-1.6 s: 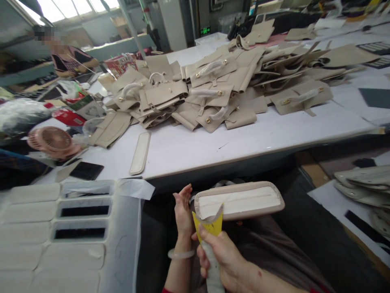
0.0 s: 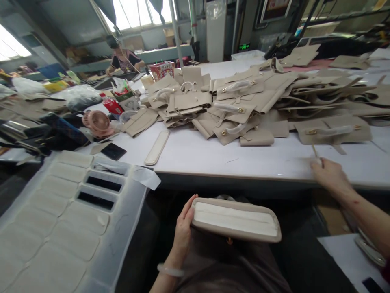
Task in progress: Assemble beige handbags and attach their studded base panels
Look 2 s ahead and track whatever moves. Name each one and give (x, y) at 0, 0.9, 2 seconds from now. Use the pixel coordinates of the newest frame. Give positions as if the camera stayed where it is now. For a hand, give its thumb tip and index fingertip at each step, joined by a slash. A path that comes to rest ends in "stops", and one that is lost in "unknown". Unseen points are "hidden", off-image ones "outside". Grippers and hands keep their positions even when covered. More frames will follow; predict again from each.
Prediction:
beige studded base panel: (157, 147) (159, 146) (246, 236)
left hand: (193, 207)/(195, 197) (165, 167)/(154, 152) (208, 222)/(203, 225)
right hand: (307, 162)/(306, 164) (305, 224)/(305, 213) (294, 234)/(281, 238)

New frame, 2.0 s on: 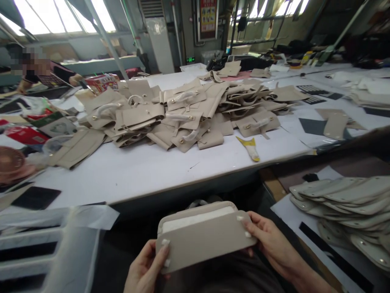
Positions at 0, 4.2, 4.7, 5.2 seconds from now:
beige handbag: (196, 216) hidden hidden (206, 240)
beige studded base panel: (206, 241) hidden hidden (202, 226)

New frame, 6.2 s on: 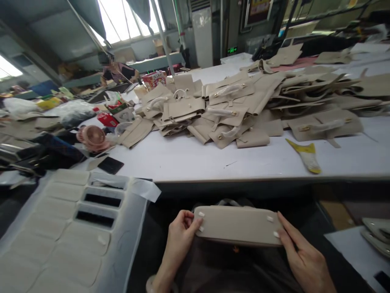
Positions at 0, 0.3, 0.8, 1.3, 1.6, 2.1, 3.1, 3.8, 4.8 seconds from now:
beige handbag: (238, 236) (238, 236) (238, 237) (238, 235) (238, 234) (237, 231) (217, 224) (230, 223) (236, 237)
beige studded base panel: (238, 225) (238, 225) (236, 224) (236, 223) (237, 224) (236, 226) (236, 222) (273, 211) (233, 223)
left hand: (200, 217)/(195, 220) (200, 219)/(194, 229) (197, 217)/(194, 227) (201, 217)/(193, 228) (202, 218)/(196, 229) (192, 217)/(194, 227) (195, 223)/(196, 207) (196, 223)/(198, 207) (203, 213)/(192, 227)
right hand: (281, 233)/(279, 216) (280, 233)/(280, 216) (278, 232)/(280, 216) (279, 231)/(280, 216) (279, 231)/(278, 216) (200, 240)/(212, 236) (227, 211)/(234, 227) (286, 219)/(291, 241) (279, 220)/(286, 232)

